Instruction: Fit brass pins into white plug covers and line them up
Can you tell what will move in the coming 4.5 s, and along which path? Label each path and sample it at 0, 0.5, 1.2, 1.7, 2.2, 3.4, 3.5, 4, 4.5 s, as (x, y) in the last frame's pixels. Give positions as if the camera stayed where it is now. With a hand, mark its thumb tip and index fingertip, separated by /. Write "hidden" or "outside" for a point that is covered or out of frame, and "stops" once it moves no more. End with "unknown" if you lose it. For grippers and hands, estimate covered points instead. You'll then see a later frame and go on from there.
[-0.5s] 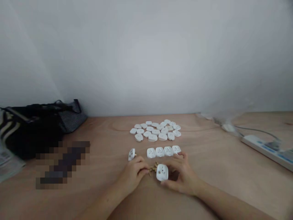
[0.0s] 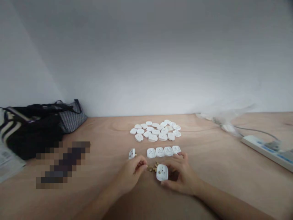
white plug cover: (162, 173) (160, 176) (160, 175) (159, 175) (159, 176) (158, 172) (158, 173) (157, 175) (139, 154)
left hand: (146, 165)/(147, 169) (154, 170)/(158, 172) (160, 181)/(161, 159) (161, 188)/(162, 166) (161, 190)/(160, 166) (160, 183)/(158, 162) (159, 182)/(157, 161) (158, 189)/(155, 162) (149, 193)/(152, 171)
right hand: (163, 186)/(161, 169) (161, 190)/(158, 171) (161, 191)/(157, 169) (164, 192)/(161, 169) (171, 171)/(172, 173) (161, 179)/(156, 167) (161, 184)/(157, 163) (158, 185)/(158, 168) (139, 160)/(141, 149)

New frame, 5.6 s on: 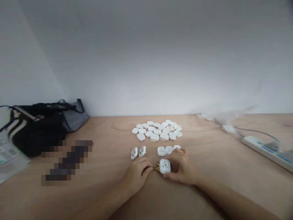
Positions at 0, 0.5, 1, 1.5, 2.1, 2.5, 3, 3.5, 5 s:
white plug cover: (165, 166) (164, 168) (164, 169) (165, 169) (165, 168) (165, 169) (163, 170) (162, 172) (160, 170)
left hand: (152, 166)/(154, 170) (156, 167)/(160, 169) (157, 169)/(161, 169) (162, 174)/(167, 171) (154, 167)/(154, 169) (153, 161)/(158, 162) (158, 164)/(160, 162) (160, 167)/(162, 167) (162, 181)/(162, 161)
right hand: (165, 177)/(163, 163) (165, 179)/(161, 164) (164, 180)/(161, 164) (164, 180)/(161, 164) (166, 179)/(162, 164) (167, 180)/(162, 164) (165, 182)/(160, 164) (163, 184)/(159, 166) (170, 174)/(171, 176)

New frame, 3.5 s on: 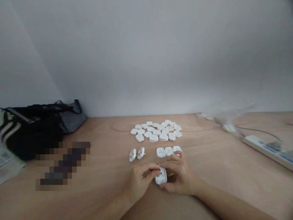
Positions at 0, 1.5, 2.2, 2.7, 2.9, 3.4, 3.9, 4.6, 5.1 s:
white plug cover: (161, 176) (159, 174) (158, 172) (158, 171) (159, 172) (160, 173) (155, 150) (149, 152) (149, 152)
white plug cover: (161, 152) (161, 152) (161, 152) (161, 152) (161, 152) (161, 152) (161, 152) (160, 152) (166, 164)
left hand: (159, 171)/(161, 170) (161, 186)/(160, 165) (160, 184)/(159, 164) (161, 182)/(160, 164) (162, 183)/(160, 165) (164, 187)/(161, 165) (157, 186)/(160, 170) (157, 178)/(161, 169) (154, 169)/(156, 173)
right hand: (161, 189)/(158, 169) (169, 178)/(170, 179) (165, 167)/(165, 171) (162, 173)/(162, 174) (162, 174)/(159, 171) (161, 190)/(159, 167) (157, 156)/(156, 146) (161, 159)/(159, 148) (167, 174)/(165, 160)

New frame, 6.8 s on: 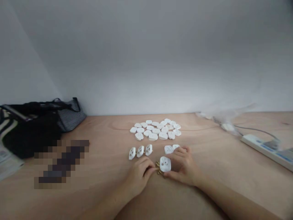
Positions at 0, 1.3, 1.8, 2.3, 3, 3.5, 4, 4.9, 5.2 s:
white plug cover: (165, 164) (163, 174) (162, 171) (157, 170) stops
left hand: (154, 167)/(155, 171) (157, 170)/(163, 171) (163, 185)/(161, 161) (156, 179)/(160, 163) (159, 181)/(159, 164) (157, 180)/(158, 163) (157, 181)/(158, 164) (159, 182)/(159, 164) (160, 182)/(158, 163)
right hand: (165, 175)/(164, 159) (163, 188)/(159, 166) (162, 187)/(159, 164) (169, 166)/(166, 164) (172, 161)/(164, 158) (168, 162)/(167, 160) (165, 169)/(164, 172) (162, 176)/(158, 174) (163, 175)/(161, 156)

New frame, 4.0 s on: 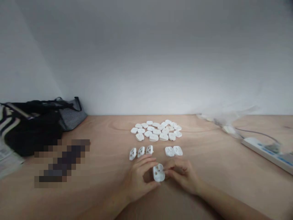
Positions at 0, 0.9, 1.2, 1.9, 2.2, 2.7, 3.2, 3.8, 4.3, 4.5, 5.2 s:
white plug cover: (159, 173) (158, 173) (158, 172) (164, 156) (160, 150) (156, 149) stops
white plug cover: (169, 151) (169, 151) (169, 151) (169, 151) (169, 151) (169, 151) (170, 152) (170, 162) stops
left hand: (158, 183)/(159, 165) (160, 184)/(160, 166) (161, 184)/(159, 165) (160, 181)/(159, 171) (150, 169)/(153, 160) (143, 158)/(147, 145) (154, 168)/(159, 162) (149, 162)/(151, 161) (143, 156)/(145, 139) (143, 157)/(144, 139) (143, 159)/(145, 140)
right hand: (166, 171)/(165, 174) (163, 178)/(158, 176) (164, 177)/(162, 158) (165, 164)/(165, 154) (162, 155)/(162, 147) (157, 155)/(156, 146) (169, 159)/(166, 147) (170, 175)/(167, 156) stops

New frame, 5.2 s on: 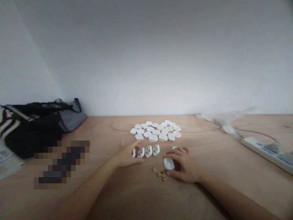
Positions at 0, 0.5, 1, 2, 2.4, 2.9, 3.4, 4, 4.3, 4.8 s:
white plug cover: (169, 164) (169, 164) (169, 165) (162, 169) (162, 171) (162, 171) (167, 163) (162, 174) (161, 176) (161, 176)
left hand: (142, 160)/(144, 141) (147, 164)/(148, 164) (154, 170)/(155, 168) (155, 171)/(158, 172) (156, 172)/(160, 174) (157, 174)/(163, 167) (155, 171)/(158, 172) (154, 167)/(157, 165) (157, 170)/(161, 169) (158, 173)/(163, 167)
right hand: (168, 175)/(165, 159) (168, 173)/(165, 158) (169, 176)/(166, 157) (161, 181)/(161, 165) (161, 184)/(160, 167) (160, 184)/(160, 166) (166, 172)/(167, 158) (161, 188)/(159, 168) (160, 190)/(158, 169) (160, 189)/(158, 170)

